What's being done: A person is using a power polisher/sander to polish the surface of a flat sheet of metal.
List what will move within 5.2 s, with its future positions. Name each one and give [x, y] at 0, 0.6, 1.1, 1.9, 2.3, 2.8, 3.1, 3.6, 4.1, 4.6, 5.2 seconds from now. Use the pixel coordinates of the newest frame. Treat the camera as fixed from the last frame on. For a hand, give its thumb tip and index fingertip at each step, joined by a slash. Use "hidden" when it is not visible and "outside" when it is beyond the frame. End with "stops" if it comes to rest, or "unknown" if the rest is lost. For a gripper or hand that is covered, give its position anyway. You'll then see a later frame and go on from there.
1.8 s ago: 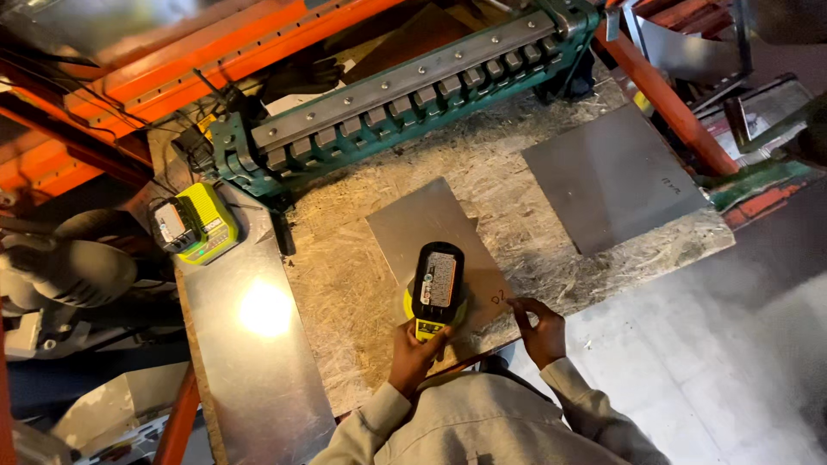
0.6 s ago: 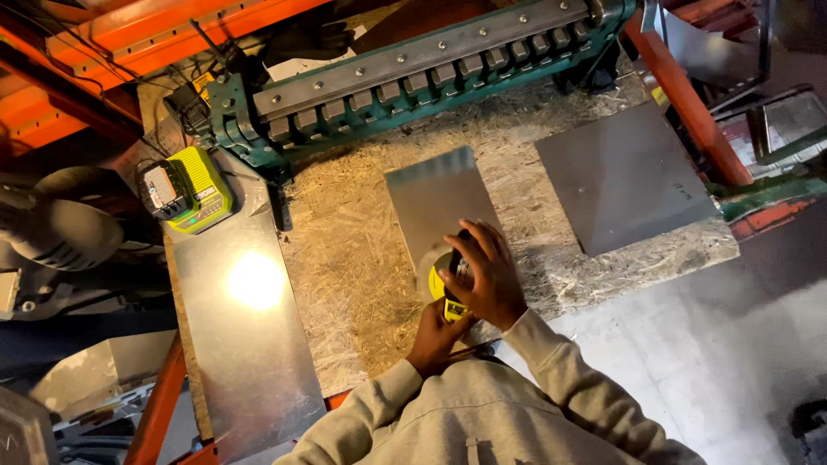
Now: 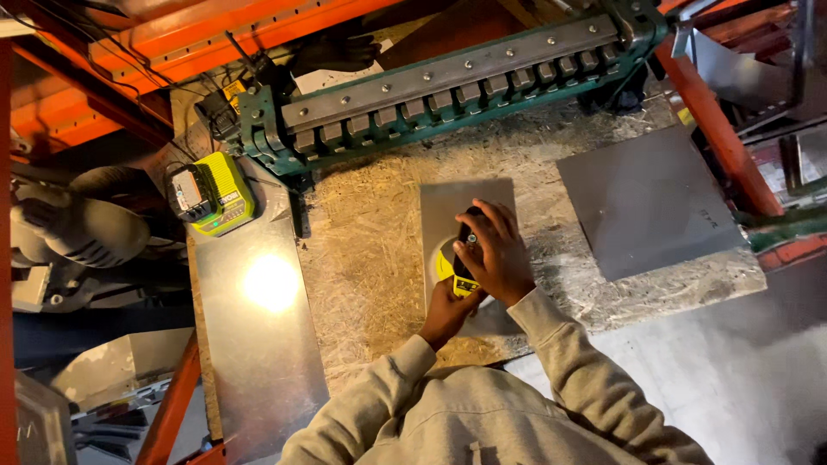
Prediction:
yellow-green cordless polisher with black battery: [464, 262] [482, 226] [515, 218] [494, 195] [454, 192] [427, 207] [440, 199] [473, 195] [458, 242] [424, 257] [470, 262]
small rectangular metal sheet: [472, 257] [479, 262] [476, 258] [466, 266] [463, 270] [458, 272] [458, 275] [455, 276] [453, 277] [451, 276] [458, 275]
left hand: [486, 289]/[478, 293] [507, 256]/[494, 260] [526, 247]/[517, 248] [505, 225]/[491, 226] [470, 216]/[456, 220] [444, 229]/[432, 238] [457, 224]/[447, 230] [490, 222]/[480, 228] [476, 269]/[461, 271] [447, 283]/[436, 290] [488, 294]/[475, 300]
right hand: [456, 242]/[458, 216] [481, 206]/[482, 178] [488, 326]/[502, 293] [486, 340]/[508, 296] [490, 345]/[507, 296] [486, 346]/[502, 296] [491, 346]/[504, 296] [486, 346]/[502, 298] [487, 344]/[502, 296] [484, 345]/[497, 298] [483, 346]/[507, 300]

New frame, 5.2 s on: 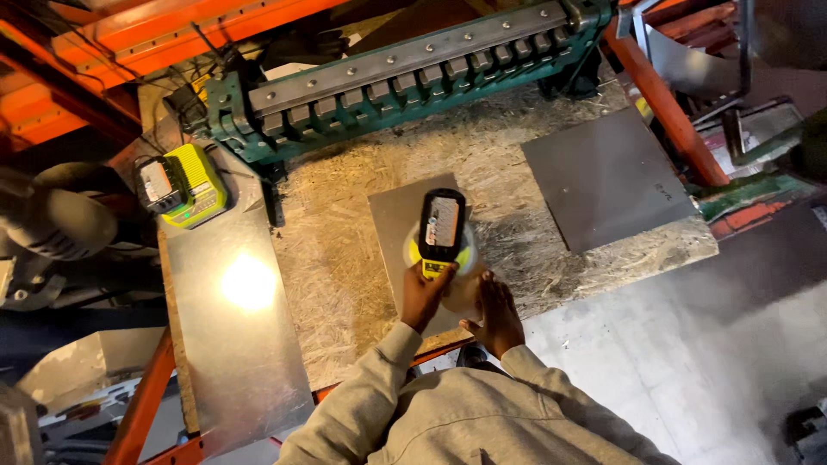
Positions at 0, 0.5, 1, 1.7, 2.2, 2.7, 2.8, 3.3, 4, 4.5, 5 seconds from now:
yellow-green cordless polisher with black battery: [441, 236] [422, 263] [408, 301] [423, 266] [429, 206] [437, 169] [440, 175] [426, 229] [392, 303] [380, 234] [346, 191]
left hand: [459, 265]/[447, 273] [439, 294]/[429, 298] [422, 336]/[413, 342] [442, 297]/[433, 306] [449, 228]/[438, 237] [455, 191]/[445, 202] [456, 198]/[446, 207] [439, 256]/[430, 265] [401, 341]/[396, 338] [395, 261]/[386, 270] [360, 210]/[353, 223]

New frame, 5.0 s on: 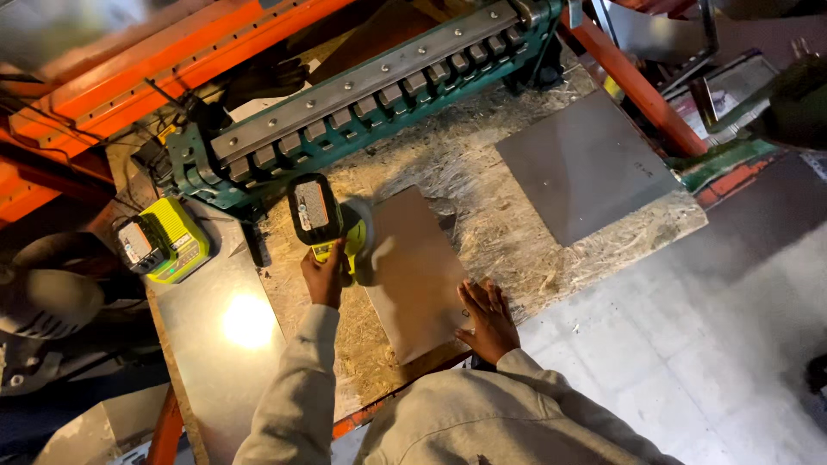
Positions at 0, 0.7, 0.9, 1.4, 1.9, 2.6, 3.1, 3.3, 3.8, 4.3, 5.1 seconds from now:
yellow-green cordless polisher with black battery: [324, 222] [406, 242] [421, 243] [400, 194] [364, 200] [385, 264] [418, 247] [416, 220] [361, 198] [356, 254] [351, 261]
left hand: [342, 238]/[336, 252] [425, 269]/[414, 279] [440, 265]/[429, 272] [415, 217]/[405, 231] [375, 222]/[367, 232] [399, 297]/[390, 303] [437, 276]/[426, 280] [428, 244]/[418, 251] [375, 218]/[366, 231] [370, 280]/[361, 286] [368, 287]/[361, 296]

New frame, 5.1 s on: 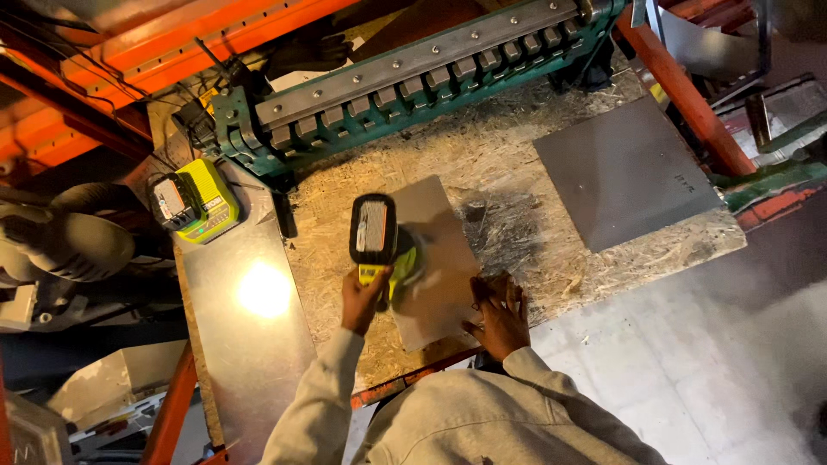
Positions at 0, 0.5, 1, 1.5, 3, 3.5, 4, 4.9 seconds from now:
yellow-green cordless polisher with black battery: [377, 242] [415, 283] [423, 318] [397, 289] [357, 187] [360, 216] [406, 201] [356, 268]
left hand: [391, 270]/[382, 278] [428, 314]/[418, 319] [432, 360]/[428, 346] [408, 324]/[400, 328] [370, 206]/[360, 220] [376, 238]/[368, 247] [423, 223]/[411, 235] [375, 295]/[370, 300]

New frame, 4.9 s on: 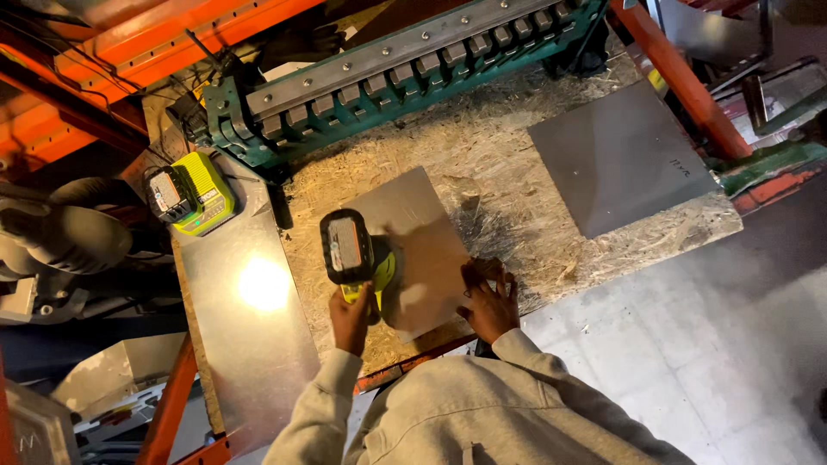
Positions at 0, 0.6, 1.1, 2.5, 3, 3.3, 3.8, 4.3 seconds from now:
yellow-green cordless polisher with black battery: [353, 257] [399, 221] [390, 259] [412, 239] [426, 222] [386, 226] [363, 196] [419, 189]
left hand: [372, 283]/[367, 289] [417, 244]/[409, 255] [400, 289]/[392, 299] [430, 265]/[420, 279] [444, 251]/[432, 259] [403, 251]/[394, 260] [383, 215]/[378, 227] [437, 211]/[426, 218]

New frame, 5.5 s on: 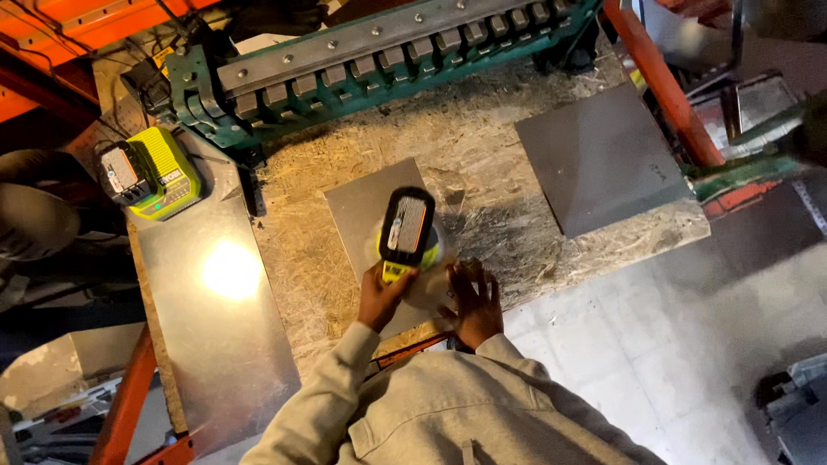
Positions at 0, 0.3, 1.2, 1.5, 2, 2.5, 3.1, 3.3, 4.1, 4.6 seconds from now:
yellow-green cordless polisher with black battery: [407, 236] [404, 279] [368, 250] [409, 229] [349, 205] [358, 163] [394, 212] [371, 234] [403, 273] [404, 249]
left hand: [422, 268]/[408, 273] [417, 313]/[405, 315] [388, 285]/[378, 290] [429, 262]/[413, 265] [363, 231]/[352, 240] [379, 186]/[368, 195] [413, 242]/[398, 245] [383, 266]/[372, 270] [419, 310]/[409, 308] [415, 286]/[403, 286]
right hand: [438, 308]/[448, 267] [440, 309]/[446, 269] [438, 308]/[443, 266] [443, 308]/[444, 266] [434, 309]/[442, 272] [426, 320]/[441, 268] [431, 319]/[441, 266] [426, 317]/[443, 265] [428, 321]/[443, 266] [424, 314]/[442, 264]

